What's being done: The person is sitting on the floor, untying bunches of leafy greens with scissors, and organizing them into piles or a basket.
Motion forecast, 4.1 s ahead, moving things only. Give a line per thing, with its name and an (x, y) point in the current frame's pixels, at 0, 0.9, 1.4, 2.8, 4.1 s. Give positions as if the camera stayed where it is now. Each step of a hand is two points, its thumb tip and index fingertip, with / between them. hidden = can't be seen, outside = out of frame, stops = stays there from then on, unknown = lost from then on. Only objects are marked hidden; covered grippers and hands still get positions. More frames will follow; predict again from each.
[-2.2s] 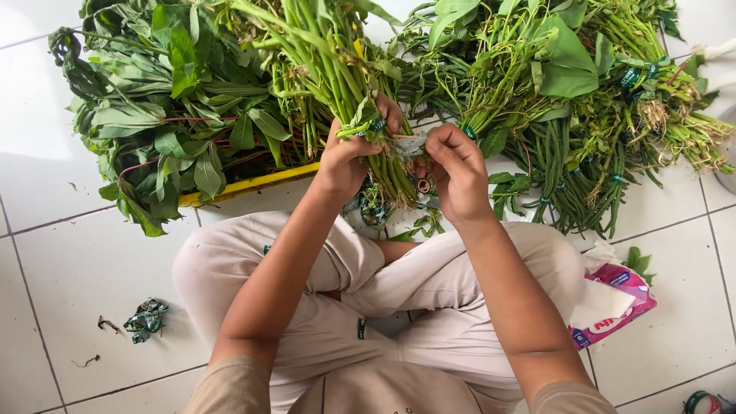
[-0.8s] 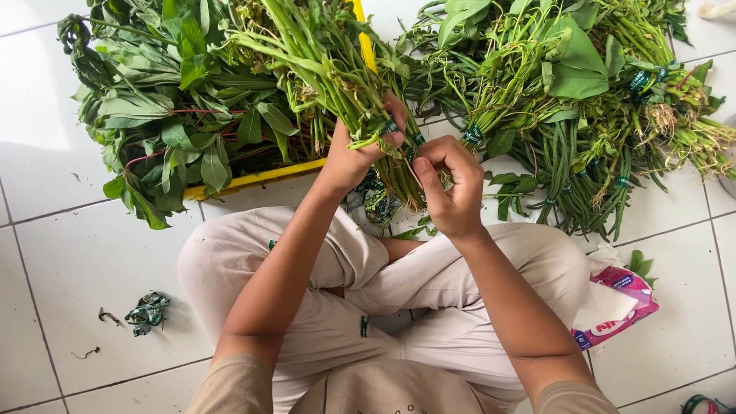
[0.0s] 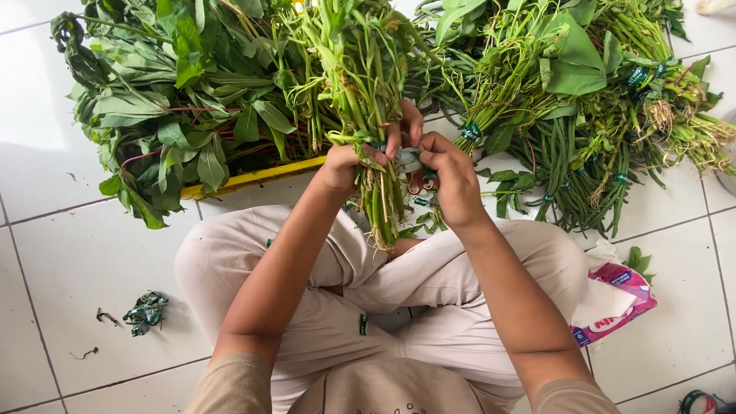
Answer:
bunch of water spinach: (359, 80) (391, 74) (469, 82) (492, 75) (459, 75)
green printed tape tie: (405, 158) (412, 152) (416, 139) (439, 140) (393, 136)
left hand: (390, 161)/(395, 155) (426, 169)/(415, 135) (418, 162)/(414, 95) (411, 125)/(401, 142) (368, 103)/(351, 127)
right hand: (423, 153)/(413, 160) (452, 150)/(403, 132) (451, 138)/(426, 131) (466, 136)/(448, 120) (441, 159)/(421, 143)

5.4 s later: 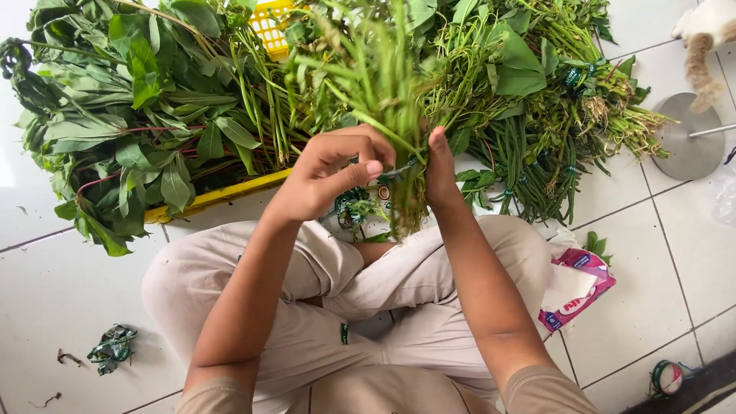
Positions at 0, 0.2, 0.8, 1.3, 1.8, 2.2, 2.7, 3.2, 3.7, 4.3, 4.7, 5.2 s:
bunch of water spinach: (385, 92) (375, 99) (334, 99) (360, 98) (359, 97) (321, 87) (302, 86) (261, 81) (264, 83) (229, 84) (173, 74) (188, 106)
green printed tape tie: (391, 173) (386, 166) (384, 157) (421, 122) (423, 160) (419, 136) (451, 107) (487, 98) (379, 152) (391, 126) (411, 116) (355, 134)
left hand: (383, 170)/(369, 188) (370, 166)/(354, 183) (381, 161)/(374, 164) (329, 155)/(358, 148) (401, 143)/(379, 122) (363, 134)/(358, 107) (338, 136)/(326, 117) (303, 114)/(287, 89) (327, 119)/(311, 101) (308, 113)/(273, 92) (229, 65)/(198, 57) (294, 130)/(254, 167)
right hand: (440, 128)/(417, 118) (423, 129)/(427, 112) (360, 186)/(384, 136) (423, 125)/(423, 127) (416, 153)/(404, 132) (417, 143)/(392, 124) (465, 103)/(444, 114) (487, 95)/(479, 112) (358, 184)/(352, 153) (372, 146)/(361, 151) (389, 128)/(377, 129) (360, 158)/(358, 173)

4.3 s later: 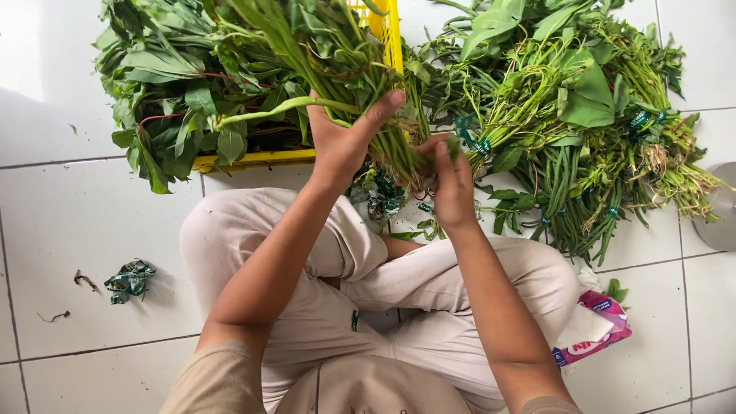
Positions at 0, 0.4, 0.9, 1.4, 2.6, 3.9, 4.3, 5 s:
bunch of water spinach: (322, 58) (270, 43) (260, 68) stops
green printed tape tie: (462, 132) (482, 126) (415, 133) (371, 197) (479, 160) hidden hidden hidden
clump of green tape scraps: (381, 193) (381, 193) (381, 193) (368, 197) (442, 175) (479, 164) (505, 166) (436, 170)
left hand: (392, 103)/(358, 75) (330, 39)/(289, 24) (359, 116)/(312, 145) (355, 167)/(348, 173) (337, 104)/(344, 64) (448, 166)/(421, 183) (422, 130)/(421, 130) (432, 183)/(438, 160)
right hand: (439, 149)/(423, 151) (456, 134)/(442, 132) (415, 157)/(408, 171) (370, 210)/(369, 175) (462, 183)/(468, 158) (466, 154)/(475, 147) (533, 151)/(514, 144) (424, 208)/(449, 154)

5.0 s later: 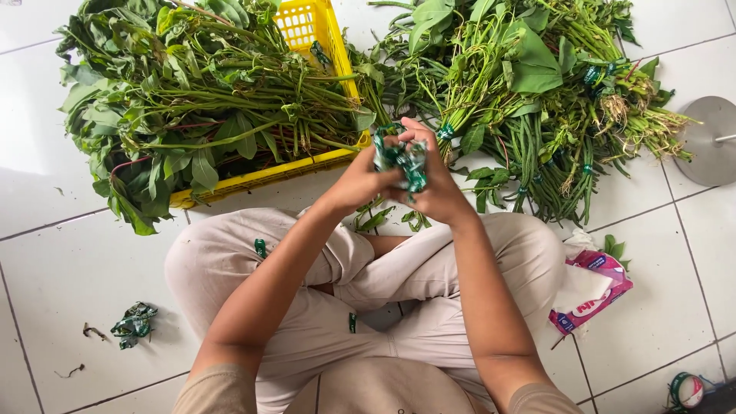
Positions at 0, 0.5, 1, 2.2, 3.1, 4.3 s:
clump of green tape scraps: (400, 158) (365, 132) (398, 149) (174, 392) (90, 410) (72, 378)
small green tape scrap: (261, 247) (261, 247) (261, 247) (261, 247) (261, 247) (233, 254)
left hand: (397, 170)/(400, 147) (342, 114)/(369, 109) (401, 158)/(384, 116) (176, 396)/(141, 378) outside/(78, 401) (182, 278)/(174, 273)
right hand: (387, 193)/(400, 136) (384, 174)/(368, 163) (405, 169)/(401, 146) outside/(154, 371) (141, 403)/outside (219, 264)/(221, 263)

